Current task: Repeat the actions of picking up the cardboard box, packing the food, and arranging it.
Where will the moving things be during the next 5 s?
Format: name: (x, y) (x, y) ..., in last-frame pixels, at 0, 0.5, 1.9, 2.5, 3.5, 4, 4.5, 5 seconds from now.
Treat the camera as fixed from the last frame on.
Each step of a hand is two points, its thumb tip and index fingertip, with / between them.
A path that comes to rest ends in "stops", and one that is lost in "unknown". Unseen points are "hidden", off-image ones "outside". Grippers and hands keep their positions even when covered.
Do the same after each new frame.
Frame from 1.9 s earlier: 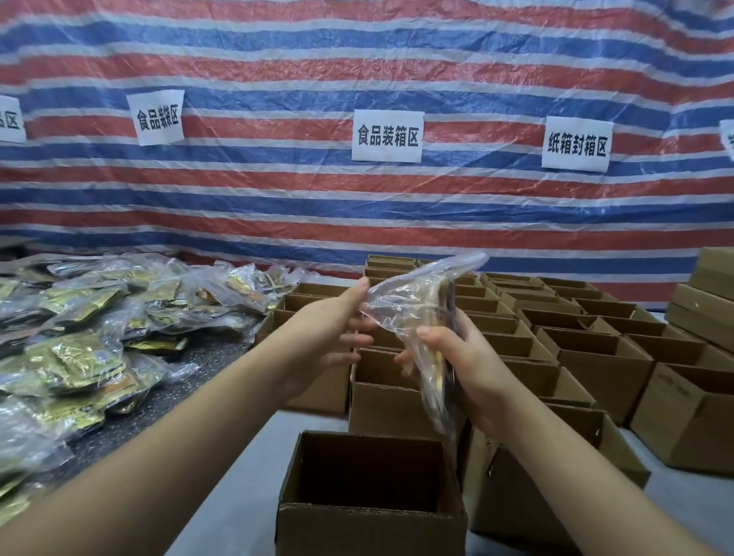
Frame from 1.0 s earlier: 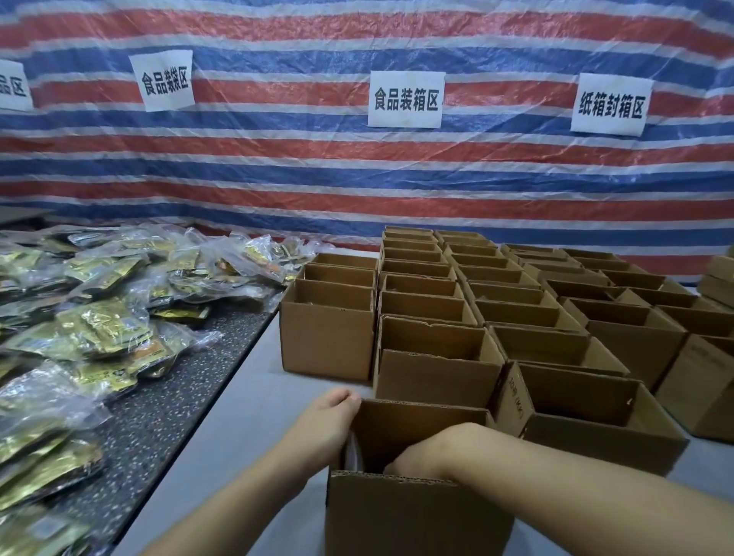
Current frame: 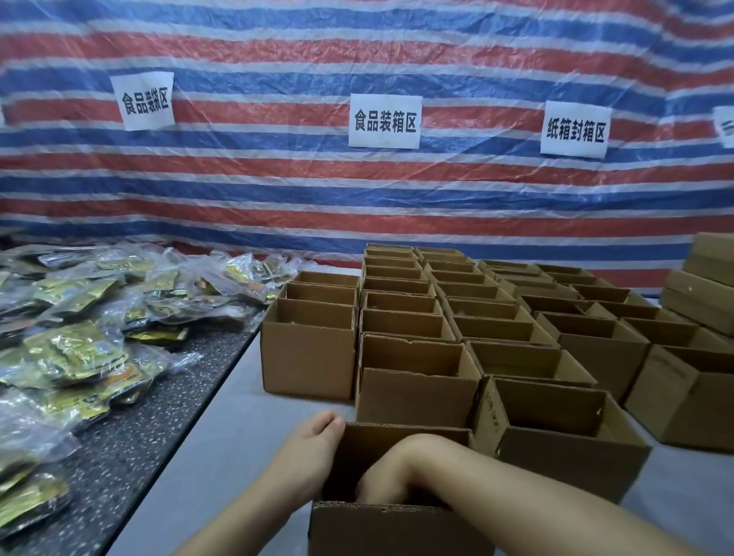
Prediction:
open cardboard box: (399, 502) (423, 501) (423, 469) (423, 469) (423, 469) (423, 469) (427, 498) (426, 501)
clear bag of gold food packets: (120, 384) (120, 384) (142, 377) (200, 432) (481, 284) (510, 320) (413, 426) (448, 456)
left hand: (337, 409)/(346, 417) (357, 407)/(364, 432) (155, 377)/(169, 354) (208, 437)/(186, 434) (440, 254)/(486, 272) (433, 317)/(434, 297) (358, 406)/(381, 423) (356, 405)/(361, 430)

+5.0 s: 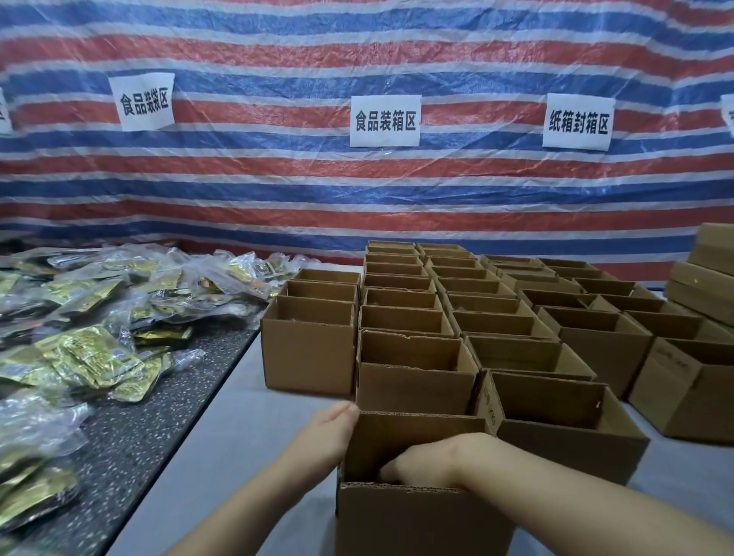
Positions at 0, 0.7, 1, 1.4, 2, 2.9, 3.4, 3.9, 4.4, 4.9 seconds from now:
open cardboard box: (422, 493) (428, 500) (423, 493) (414, 484) (285, 439) (304, 368) (305, 362) stops
open cardboard box: (688, 390) (688, 390) (688, 390) (688, 390) (688, 390) (688, 390) (688, 390) (688, 390) (730, 391) outside
clear bag of gold food packets: (440, 447) (487, 485) (390, 479) (393, 466) hidden hidden hidden hidden hidden hidden
left hand: (353, 400)/(357, 424) (357, 400)/(370, 424) (359, 402)/(372, 427) (377, 402)/(365, 389) (233, 378)/(225, 358) (262, 322)/(270, 319) (283, 286)/(268, 283) (509, 344)/(510, 334) (637, 353)/(622, 339) (694, 366)/(686, 363)
right hand: (395, 500)/(385, 494) (380, 478)/(402, 507) (392, 464)/(402, 508) (429, 509)/(414, 416) (303, 441)/(295, 394) (313, 368)/(318, 332) (302, 318)/(321, 307) (543, 344)/(545, 351) (674, 353)/(690, 341) (702, 407)/(711, 411)

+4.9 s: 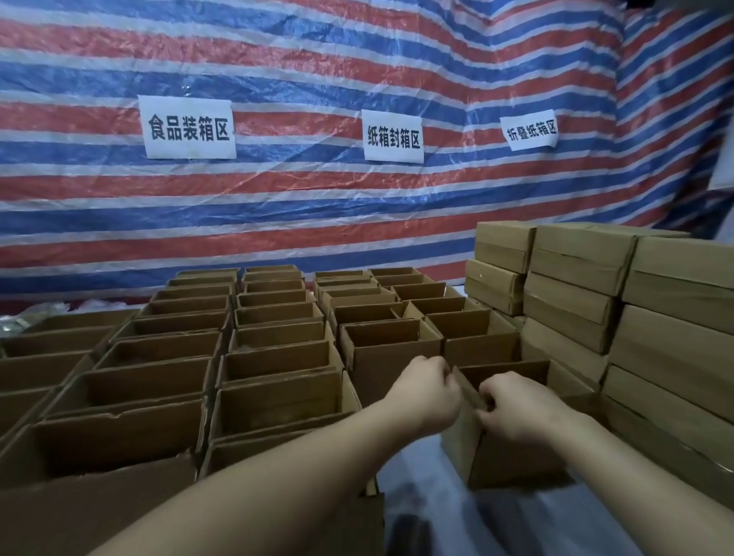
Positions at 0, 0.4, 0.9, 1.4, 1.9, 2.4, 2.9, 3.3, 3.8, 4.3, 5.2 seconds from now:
open cardboard box: (516, 433) outside outside outside outside outside stops
left hand: (453, 372)/(452, 368) (503, 520)/(495, 502) outside outside outside outside outside outside outside outside outside
right hand: (471, 412)/(477, 415) outside outside outside outside outside outside outside outside outside outside

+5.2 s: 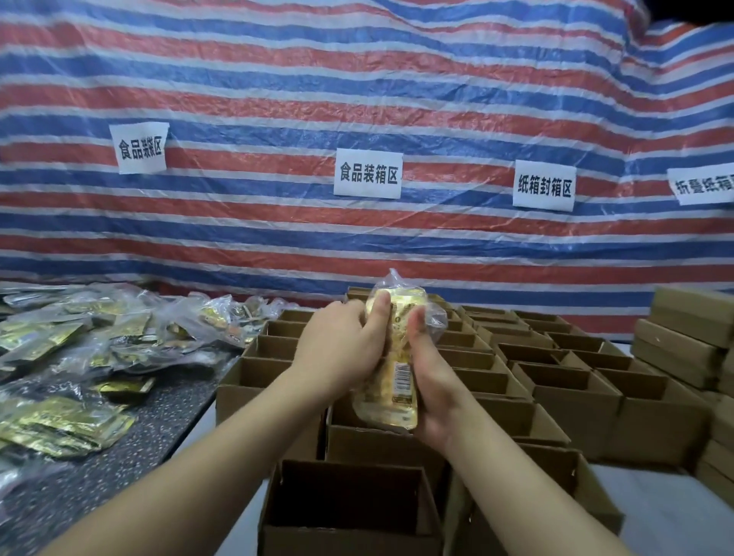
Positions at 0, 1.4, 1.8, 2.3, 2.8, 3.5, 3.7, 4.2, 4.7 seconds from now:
open cardboard box: (350, 514) outside outside outside outside (374, 548) (363, 544) (362, 504) (362, 504)
clear bag of gold food packets: (392, 355) (334, 501) (316, 522) (321, 538) hidden hidden hidden hidden hidden
clear bag of gold food packets: (67, 424) (67, 424) (67, 424) (67, 424) (67, 424) (67, 424) (67, 424) (67, 424) (90, 417)
left hand: (388, 290)/(374, 328) (309, 463)/(312, 471) (304, 435)/(310, 475) (311, 433)/(314, 477) (337, 460)/(322, 483) (332, 456)/(321, 479) (325, 443)/(319, 466) (123, 418)/(132, 385) (84, 441)/(102, 417)
right hand: (412, 307)/(373, 315) (328, 506)/(319, 503) (338, 546)/(320, 537) outside (344, 543)/(346, 552) (338, 474)/(335, 447) (330, 492)/(340, 495) (323, 399)/(325, 402) (311, 388)/(306, 386)

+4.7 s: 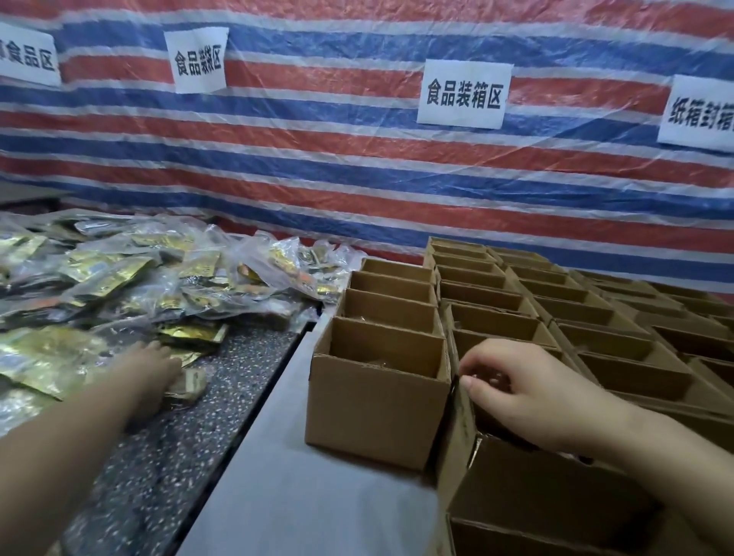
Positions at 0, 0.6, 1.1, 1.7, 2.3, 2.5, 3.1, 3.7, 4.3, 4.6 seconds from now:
open cardboard box: (516, 541) (516, 541) (516, 541) (516, 541) outside outside outside outside outside outside
clear bag of gold food packets: (166, 378) (336, 284) outside outside outside outside outside outside outside hidden
left hand: (161, 393)/(178, 366) (396, 249)/(362, 236) outside outside/(705, 229) (503, 500)/(502, 510) (484, 523)/(471, 524) (495, 491)/(490, 539) (502, 491)/(500, 536) (506, 530)/(484, 531) (494, 525)/(485, 535)
right hand: (454, 380)/(449, 378) (524, 374)/(493, 255) outside outside/(719, 291) outside/(617, 511) outside outside outside outside/(585, 523) outside/(568, 523)

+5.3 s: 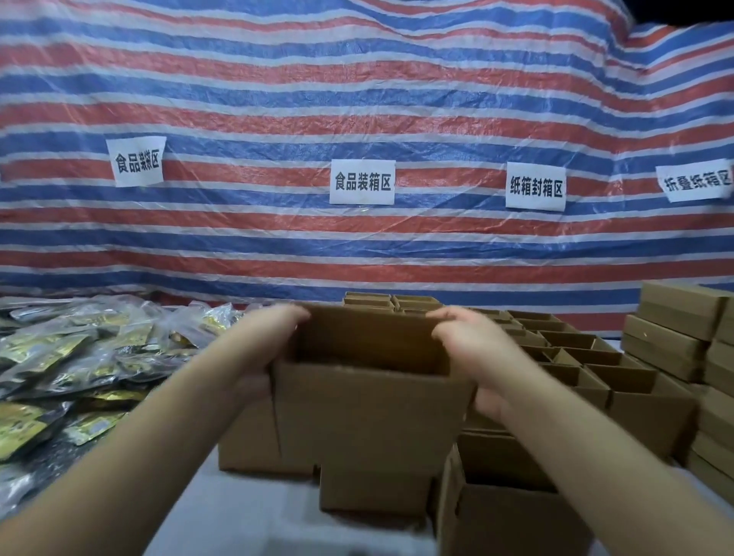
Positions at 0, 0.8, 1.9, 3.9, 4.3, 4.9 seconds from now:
open cardboard box: (369, 390) (406, 277) (404, 296) stops
open cardboard box: (573, 387) hidden hidden (586, 415) (725, 514) outside
left hand: (310, 318)/(317, 333) (381, 250)/(387, 257) (376, 255)/(367, 275) (574, 397)/(564, 381) (717, 545)/(695, 540) outside
right hand: (436, 327)/(417, 319) (431, 254)/(426, 256) (436, 256)/(438, 265) (587, 419)/(574, 414) outside outside

